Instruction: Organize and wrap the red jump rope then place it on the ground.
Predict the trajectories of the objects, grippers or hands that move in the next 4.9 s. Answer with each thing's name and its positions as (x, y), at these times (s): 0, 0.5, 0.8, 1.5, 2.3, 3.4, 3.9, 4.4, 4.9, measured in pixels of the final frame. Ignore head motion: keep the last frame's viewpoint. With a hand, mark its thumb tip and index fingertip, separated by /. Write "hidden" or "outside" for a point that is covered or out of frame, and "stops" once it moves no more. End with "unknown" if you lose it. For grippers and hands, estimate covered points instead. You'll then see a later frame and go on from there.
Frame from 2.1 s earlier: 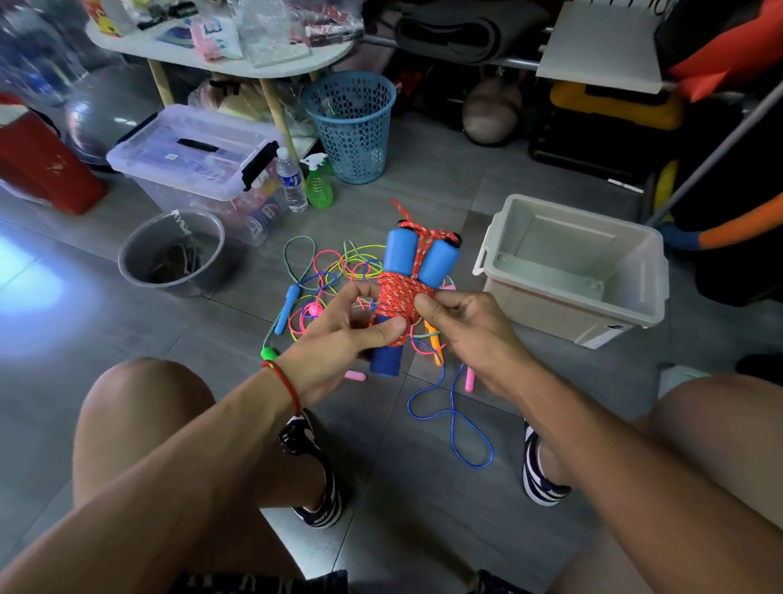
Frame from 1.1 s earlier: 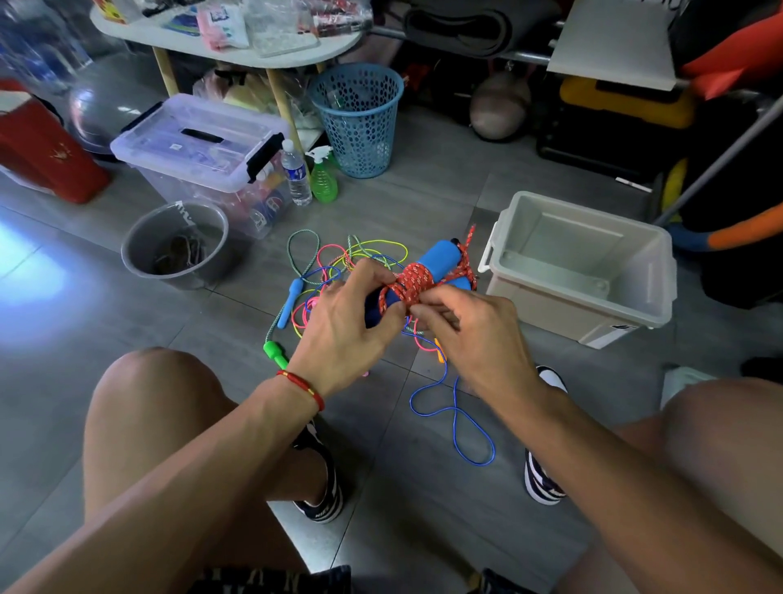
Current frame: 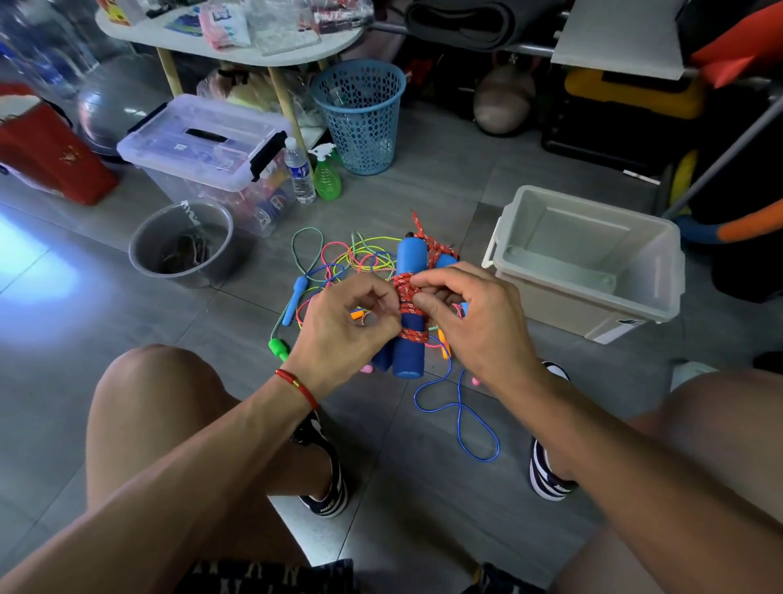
red jump rope with blue foam handles: (409, 296) (418, 303) (420, 310) (411, 323) (394, 321) (399, 331) (391, 336) (391, 343) (394, 350)
left hand: (392, 318)/(396, 310) (406, 324)/(407, 318) (416, 328)/(412, 325) (386, 334)/(399, 330) (372, 331)/(377, 322) (375, 335)/(388, 325) (370, 336)/(374, 333) (369, 347)/(372, 337) (374, 360)/(378, 348)
right hand: (420, 296)/(414, 276) (429, 303)/(418, 287) (432, 310)/(423, 291) (419, 323)/(419, 308) (404, 321)/(397, 316) (407, 321)/(401, 317) (398, 332)/(391, 329) (395, 342)/(396, 334) (404, 353)/(407, 344)

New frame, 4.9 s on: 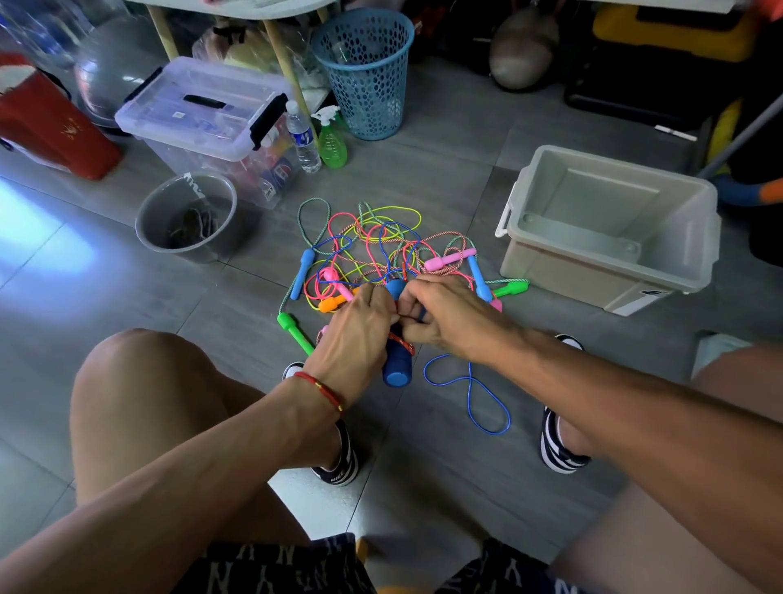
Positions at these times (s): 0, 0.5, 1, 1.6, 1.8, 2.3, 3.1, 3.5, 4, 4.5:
red jump rope with blue foam handles: (398, 326) (390, 316) (383, 289) (386, 269) (382, 280) (390, 284) (384, 276) (384, 264) (382, 258) (386, 251)
left hand: (378, 335)/(382, 323) (416, 332)/(398, 309) (384, 329)/(379, 293) (374, 294)/(374, 281) (368, 296)/(371, 285) (380, 301)/(379, 301) (378, 291)/(378, 291) (376, 294)/(364, 265) (378, 278)/(367, 260) (383, 272)/(371, 260)
right hand: (409, 329)/(411, 319) (408, 310)/(407, 303) (400, 300)/(400, 297) (400, 293)/(383, 286) (402, 290)/(385, 272) (401, 294)/(402, 292) (394, 281)/(399, 282) (404, 274)/(399, 275) (400, 265)/(399, 256) (407, 255)/(419, 252)

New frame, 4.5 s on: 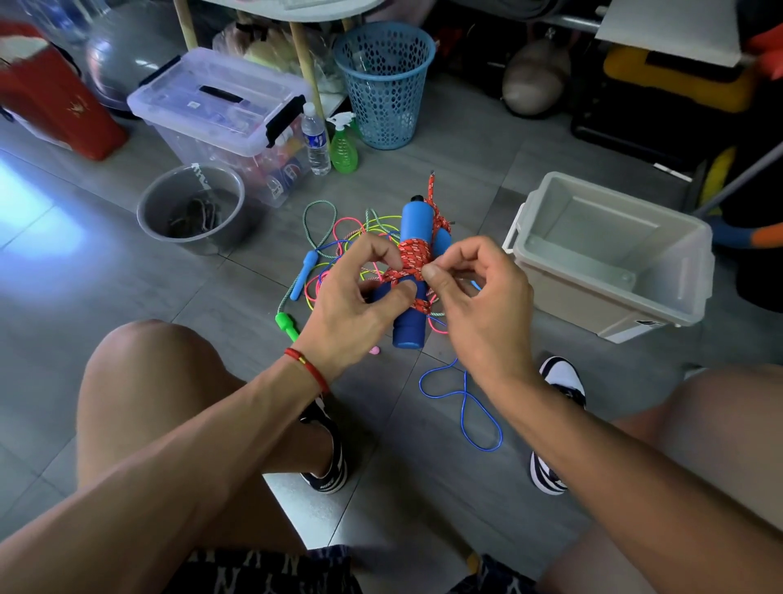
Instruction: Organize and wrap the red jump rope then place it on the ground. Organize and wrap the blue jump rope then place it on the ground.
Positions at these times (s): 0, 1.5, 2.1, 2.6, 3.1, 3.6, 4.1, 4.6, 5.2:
red jump rope with blue foam handles: (412, 262) (398, 254) (404, 263) (411, 253) (433, 248) (627, 217) (636, 398) (624, 402) (624, 402)
left hand: (407, 283)/(396, 269) (419, 265)/(383, 243) (415, 271)/(390, 249) (429, 267)/(400, 237) (449, 256)/(414, 223) (633, 237)/(643, 177) (586, 313)/(590, 297) (547, 317)/(553, 307) (432, 293)/(449, 272)
right hand: (432, 268)/(445, 265) (428, 265)/(434, 281) (436, 286)/(448, 296) (445, 286)/(462, 299) (470, 283)/(483, 301) (659, 186)/(640, 195) (658, 396)/(657, 401) (638, 397)/(637, 401) (557, 295)/(541, 285)

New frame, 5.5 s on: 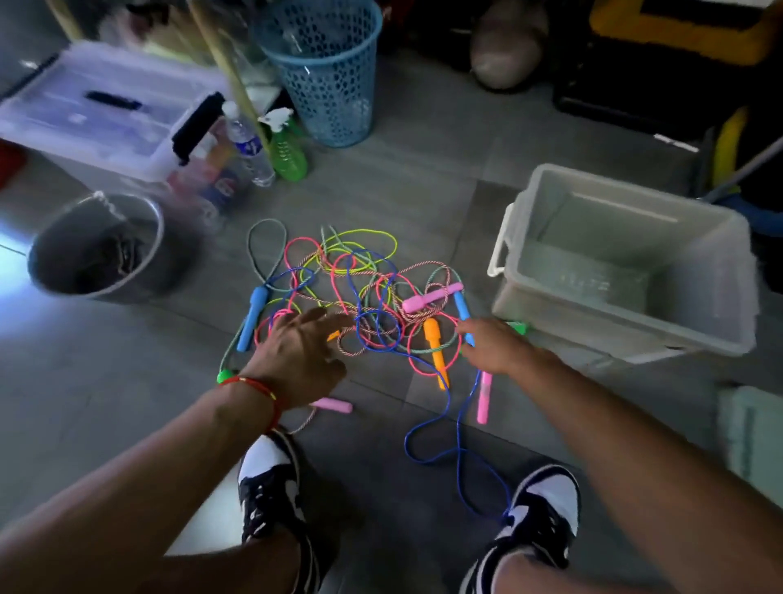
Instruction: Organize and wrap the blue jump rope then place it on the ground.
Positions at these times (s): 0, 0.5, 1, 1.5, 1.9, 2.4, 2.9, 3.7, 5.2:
blue jump rope with light blue handles: (385, 328) (482, 317) (427, 343) (175, 413) (304, 466) (204, 412) (335, 439) (316, 459) (227, 412)
left hand: (341, 363)/(354, 330) (381, 358)/(383, 318) (385, 362)/(388, 339) (234, 420)/(233, 417) (349, 493)/(347, 500) (232, 432)/(228, 420) (353, 490)/(340, 476) (347, 496)/(336, 499) (269, 441)/(251, 425)
right hand: (466, 350)/(457, 337) (483, 348)/(481, 340) (472, 359)/(482, 340) (576, 452)/(597, 472) (364, 502)/(406, 496) (463, 465)/(504, 475) (368, 521)/(402, 496) (345, 507)/(389, 511) (444, 463)/(459, 490)

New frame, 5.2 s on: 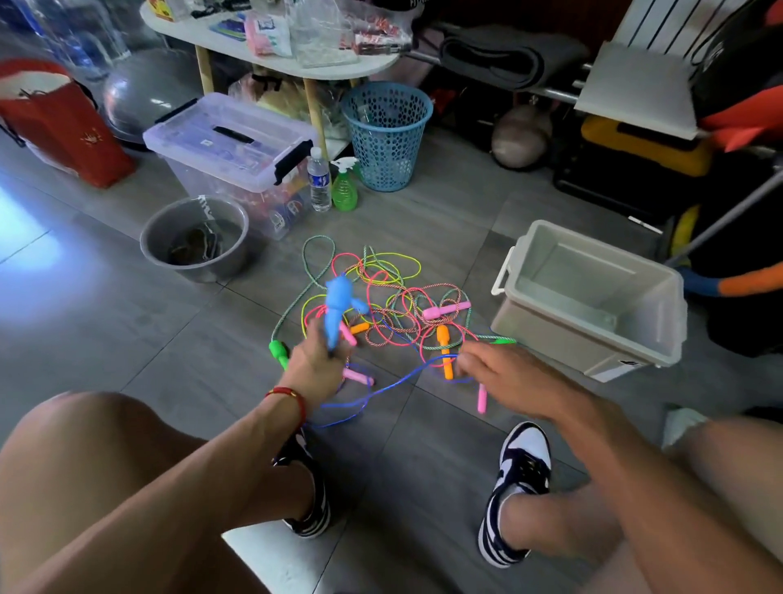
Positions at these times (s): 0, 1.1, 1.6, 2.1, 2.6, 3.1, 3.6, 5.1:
blue jump rope with light blue handles: (336, 312) (326, 314) (406, 355) (385, 365) (405, 365) (424, 373) (434, 368) (429, 337)
left hand: (351, 342)/(336, 336) (338, 342)/(334, 331) (417, 377)/(414, 378) (394, 349)/(394, 351) (418, 372)/(426, 369) (425, 393)/(431, 391) (418, 399)/(413, 415) (414, 370)/(413, 368)
right hand: (462, 357)/(468, 377) (488, 339)/(487, 356) (498, 184)/(487, 199) (387, 435)/(384, 393) (408, 349)/(416, 348) (437, 333)/(437, 337) (448, 328)/(445, 328) (448, 309)/(470, 272)

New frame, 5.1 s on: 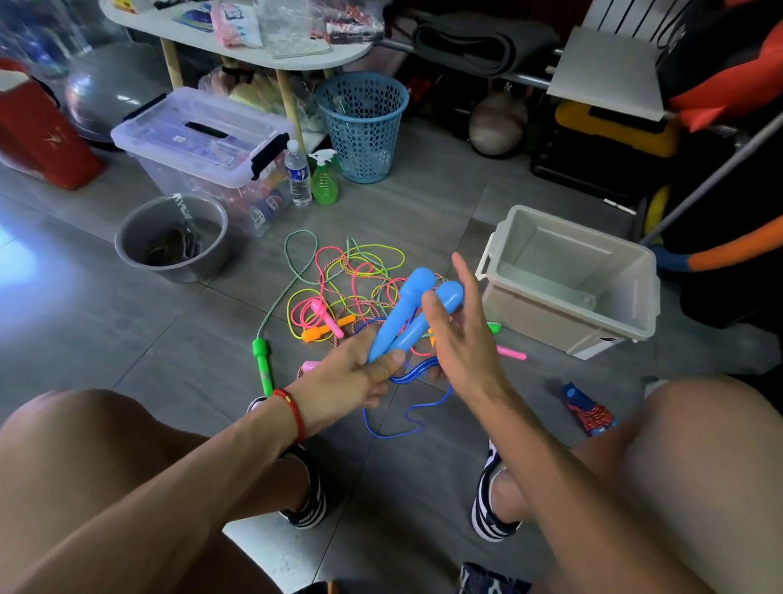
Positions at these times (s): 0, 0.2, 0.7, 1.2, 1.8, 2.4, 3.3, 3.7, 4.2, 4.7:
blue jump rope with light blue handles: (412, 321) (414, 321) (379, 295) (409, 372) (403, 347) (344, 314) (471, 438) (472, 416) (442, 427) (385, 299)
left hand: (398, 354)/(398, 352) (402, 357)/(401, 351) (378, 324)/(378, 326) (389, 390)/(400, 373) (385, 371)/(398, 365) (325, 330)/(318, 317) (447, 441)/(452, 397) (426, 417)/(422, 393) (407, 412)/(433, 375) (363, 322)/(342, 310)
right hand: (429, 292)/(449, 255) (432, 298)/(436, 270) (413, 330)/(412, 325) (423, 357)/(438, 346) (424, 363)/(419, 376) (406, 384)/(401, 420) (434, 361)/(444, 353) (438, 335)/(451, 357) (427, 304)/(439, 302) (419, 366)/(422, 406)

